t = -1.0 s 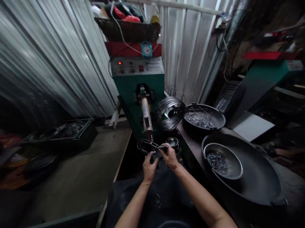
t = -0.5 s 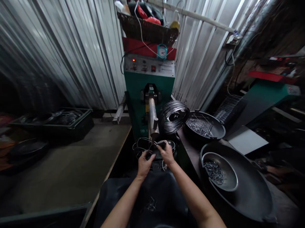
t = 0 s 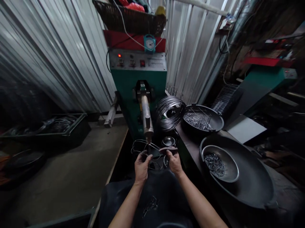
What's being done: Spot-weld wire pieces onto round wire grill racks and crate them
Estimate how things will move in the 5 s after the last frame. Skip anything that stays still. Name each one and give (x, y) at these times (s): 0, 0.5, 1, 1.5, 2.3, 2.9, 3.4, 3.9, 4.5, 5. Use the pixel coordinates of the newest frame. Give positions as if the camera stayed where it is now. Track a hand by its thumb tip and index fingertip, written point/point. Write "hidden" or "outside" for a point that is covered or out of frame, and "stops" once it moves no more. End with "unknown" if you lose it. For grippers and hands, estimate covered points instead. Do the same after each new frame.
round wire grill rack: (145, 151) (142, 152) (144, 150) (148, 153) (146, 153) (147, 152) (146, 157) (144, 158) (145, 155) (146, 152)
flat metal file: (159, 143) (161, 145) (157, 140) (171, 149) (162, 147) (168, 142) (165, 146) (162, 148) (157, 142) (157, 139)
left hand: (151, 154)/(147, 150) (142, 152)/(138, 150) (141, 149)/(138, 148) (157, 158)/(146, 153) (148, 153)/(141, 153) (144, 151)/(139, 152) (139, 157)/(137, 158) (134, 160)/(134, 162) (134, 157)/(135, 159) (135, 152)/(137, 156)

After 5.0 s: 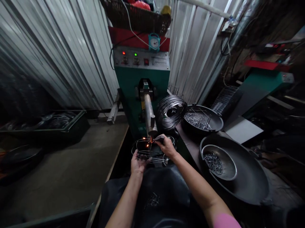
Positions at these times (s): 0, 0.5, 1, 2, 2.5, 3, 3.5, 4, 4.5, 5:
round wire grill rack: (148, 150) (150, 150) (153, 151) (163, 156) (158, 150) (152, 150) (152, 149) (153, 156) (152, 150) (153, 149)
flat metal file: (159, 137) (176, 142) (193, 161) hidden hidden hidden hidden hidden hidden hidden
left hand: (137, 150)/(138, 153) (153, 155)/(145, 153) (163, 158)/(168, 150) (160, 158)/(167, 155) (162, 153)/(167, 147) (146, 151)/(151, 143) (143, 148)/(149, 140) (144, 155)/(149, 147) (143, 148)/(149, 141) (142, 147)/(150, 140)
right hand: (156, 141)/(156, 139) (176, 143)/(175, 142) (191, 163)/(189, 160) (192, 172)/(192, 161) (175, 150)/(171, 147) (160, 145)/(158, 142) (158, 142)/(156, 140) (159, 150)/(157, 146) (158, 144)/(156, 141) (158, 144)/(156, 141)

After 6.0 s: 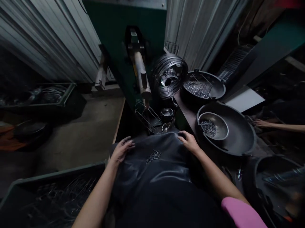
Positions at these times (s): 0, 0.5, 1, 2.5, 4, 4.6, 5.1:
round wire grill rack: (148, 118) (150, 120) (134, 127) (122, 137) (122, 139) (125, 141) (138, 137)
left hand: (133, 141)/(131, 137) (144, 126)/(146, 129) (137, 132)/(144, 131) (118, 153)/(115, 153) (114, 157)/(116, 156) (117, 159)/(121, 156) (129, 148)/(123, 140)
right hand: (178, 137)/(177, 134) (164, 122)/(163, 119) (146, 131)/(144, 131) (154, 157)/(153, 156) (167, 152)/(165, 153) (164, 155)/(163, 159) (173, 146)/(169, 146)

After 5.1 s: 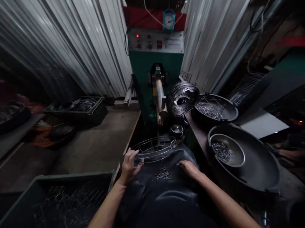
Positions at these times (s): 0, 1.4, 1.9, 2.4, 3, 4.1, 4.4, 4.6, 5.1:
round wire grill rack: (152, 149) (158, 134) (161, 142) (157, 137) (153, 127) (148, 126) stops
left hand: (141, 160)/(138, 151) (148, 137)/(140, 131) (146, 136)/(143, 134) (143, 134)/(140, 135) (141, 122)/(136, 125) (138, 118)/(133, 120) stops
right hand: (182, 165)/(178, 165) (188, 156)/(187, 156) (188, 155)/(187, 156) (189, 153)/(187, 154) (169, 130)/(166, 131) (164, 133)/(161, 133) (165, 131)/(162, 131) stops

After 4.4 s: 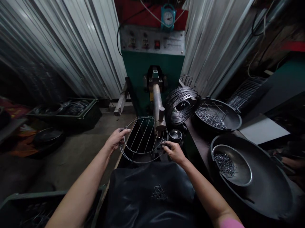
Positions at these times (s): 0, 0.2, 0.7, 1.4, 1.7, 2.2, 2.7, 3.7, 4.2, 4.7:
left hand: (132, 130)/(127, 131) (132, 129)/(127, 131) (131, 129)/(127, 131) (133, 128)/(130, 131) (135, 127)/(131, 130) (134, 135)/(131, 138) unknown
right hand: (163, 146)/(160, 145) (163, 145)/(159, 145) (161, 144)/(159, 143) (162, 141)/(159, 141) (166, 141)/(164, 140) (183, 166)/(180, 165) (179, 162)/(181, 163) (162, 144)/(160, 144) (162, 141)/(160, 141) (184, 165)/(182, 164)

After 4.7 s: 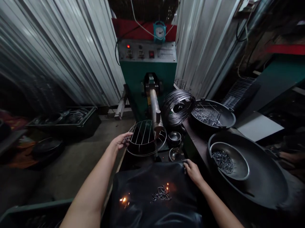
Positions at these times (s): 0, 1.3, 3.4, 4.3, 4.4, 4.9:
right hand: (183, 163)/(181, 163) (160, 148)/(158, 148) (197, 179)/(195, 176) (170, 190)/(170, 192) (174, 192)/(174, 194) (169, 194)/(169, 197)

